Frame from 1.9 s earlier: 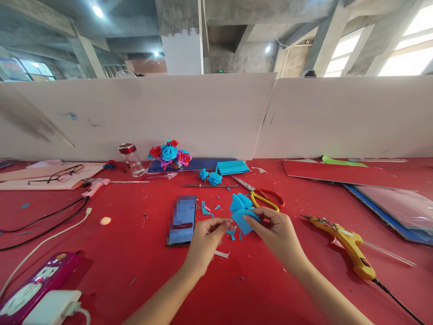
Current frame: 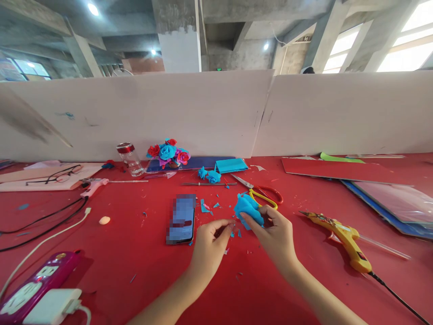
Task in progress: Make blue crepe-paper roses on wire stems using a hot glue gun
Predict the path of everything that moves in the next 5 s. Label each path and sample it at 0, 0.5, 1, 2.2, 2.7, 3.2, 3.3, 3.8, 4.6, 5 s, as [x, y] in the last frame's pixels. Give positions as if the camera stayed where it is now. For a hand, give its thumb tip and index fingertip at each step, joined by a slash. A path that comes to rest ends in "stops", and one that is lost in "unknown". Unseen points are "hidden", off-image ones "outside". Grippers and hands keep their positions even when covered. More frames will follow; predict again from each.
blue crepe-paper rose on a wire stem: [246, 208] [243, 204] [246, 206] [249, 208] [239, 213] [246, 240] [248, 245] [250, 257] [228, 201] [231, 202]
left hand: [235, 223]/[238, 223] [235, 221]/[237, 222] [236, 222]/[238, 224] [238, 225]/[240, 225] [233, 222]/[232, 231] [231, 238]/[224, 250] [229, 238]/[224, 251] [237, 240]/[226, 259] [235, 222]/[240, 234] [237, 223]/[238, 226]
right hand: [243, 212]/[258, 224] [249, 216]/[255, 223] [252, 215]/[256, 222] [255, 215]/[257, 223] [255, 225]/[251, 228] [252, 243]/[253, 247] [249, 248]/[254, 255] [241, 246]/[241, 247] [236, 236]/[231, 233] [253, 221]/[252, 226]

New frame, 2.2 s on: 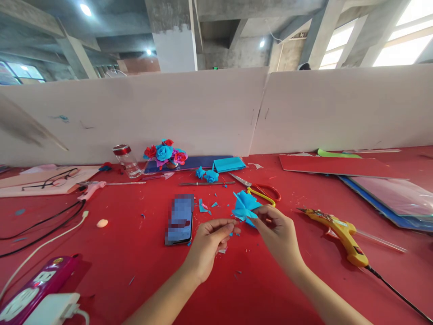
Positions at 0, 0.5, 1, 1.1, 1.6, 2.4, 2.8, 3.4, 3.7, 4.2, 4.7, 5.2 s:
yellow hot glue gun: [340, 229] [340, 229] [340, 229] [340, 229] [340, 229] [340, 229] [340, 229] [340, 229] [340, 229] [340, 229] [343, 224] [346, 220]
blue crepe-paper rose on a wire stem: [246, 207] [236, 212] [243, 238] [245, 243] [247, 256] [224, 201] [228, 201] [236, 206] [237, 207] [235, 205] [240, 206] [231, 199]
left hand: [235, 224]/[238, 224] [230, 221]/[229, 230] [229, 237]/[221, 249] [226, 237]/[221, 250] [234, 239]/[224, 259] [231, 221]/[237, 233] [233, 222]/[236, 225] [241, 228]/[242, 233] [241, 229]/[243, 233] [238, 226]/[239, 227] [229, 222]/[236, 229] [227, 219]/[228, 224]
right hand: [252, 214]/[254, 222] [251, 223]/[248, 227] [249, 242]/[249, 246] [245, 246]/[250, 254] [238, 244]/[238, 246] [233, 235]/[229, 232] [249, 220]/[249, 225] [245, 211]/[247, 218] [246, 213]/[247, 217] [279, 216]/[279, 215] unknown

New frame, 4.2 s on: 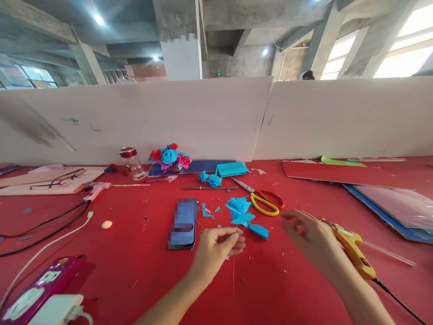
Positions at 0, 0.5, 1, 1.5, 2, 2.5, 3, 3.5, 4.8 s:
yellow hot glue gun: [347, 239] [350, 234] [353, 230] [326, 249] [291, 242] stops
left hand: [243, 232]/[244, 233] [234, 228]/[240, 235] [232, 225]/[233, 229] [236, 225]/[237, 233] [238, 228]/[237, 235] stops

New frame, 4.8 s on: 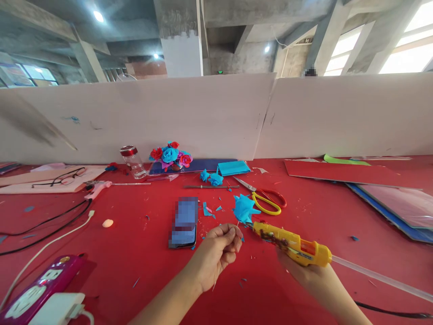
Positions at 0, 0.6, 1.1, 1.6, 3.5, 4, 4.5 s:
yellow hot glue gun: [295, 244] [297, 244] [299, 247] hidden [327, 262] [301, 254] [297, 253]
left hand: [241, 229]/[239, 237] [242, 229]/[242, 238] [242, 229]/[241, 237] [241, 228]/[239, 236] [231, 224]/[236, 234] [228, 230]/[236, 234] [227, 233]/[236, 238]

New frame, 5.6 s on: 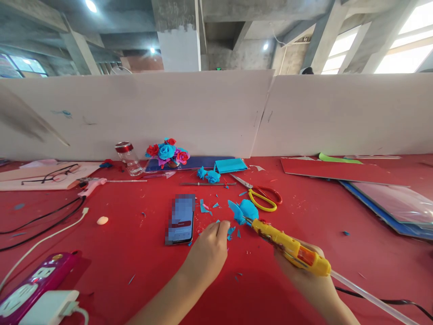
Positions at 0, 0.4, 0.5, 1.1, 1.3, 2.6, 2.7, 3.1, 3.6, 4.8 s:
yellow hot glue gun: [292, 247] [290, 246] [292, 246] [292, 248] [290, 246] [329, 225] [325, 224] [330, 228] stops
blue crepe-paper rose on a wire stem: [245, 212] [244, 210] [244, 209] [242, 206] [241, 204] [239, 226] [241, 226] [246, 221] [249, 223] [251, 220]
left hand: [216, 235]/[230, 228] [215, 234]/[230, 226] [217, 232]/[230, 225] [227, 220]/[233, 233] [228, 220]/[235, 231] [227, 229]/[223, 243] [227, 229]/[222, 242] [225, 229]/[237, 236] [222, 229]/[235, 224] [223, 234]/[232, 223]
right hand: [275, 249]/[285, 260] [275, 247]/[283, 258] [275, 247]/[283, 258] [275, 248]/[285, 260] [274, 247]/[282, 257] [327, 232]/[346, 245] [318, 230]/[325, 235] [249, 244]/[237, 239] [252, 236]/[252, 242] [244, 248]/[237, 241]

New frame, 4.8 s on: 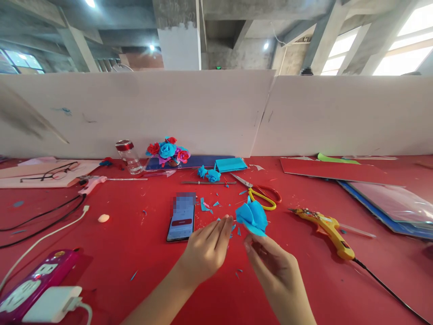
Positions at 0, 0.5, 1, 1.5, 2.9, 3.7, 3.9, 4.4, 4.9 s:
blue crepe-paper rose on a wire stem: [252, 218] [250, 215] [250, 214] [249, 214] [244, 205] [243, 216] [235, 204] stops
left hand: [225, 231]/[233, 220] [223, 232]/[232, 219] [224, 232]/[231, 218] [222, 232]/[230, 218] [225, 226]/[232, 217] [227, 226]/[233, 242] [232, 222]/[238, 227] [238, 222]/[241, 221] [238, 222]/[241, 221]
right hand: [245, 245]/[238, 238] [247, 249]/[244, 217] [244, 247]/[240, 216] [246, 246]/[241, 219] [252, 239]/[243, 214] [254, 247]/[239, 245] [257, 258]/[238, 252] [244, 243]/[236, 213] [247, 239]/[240, 211]

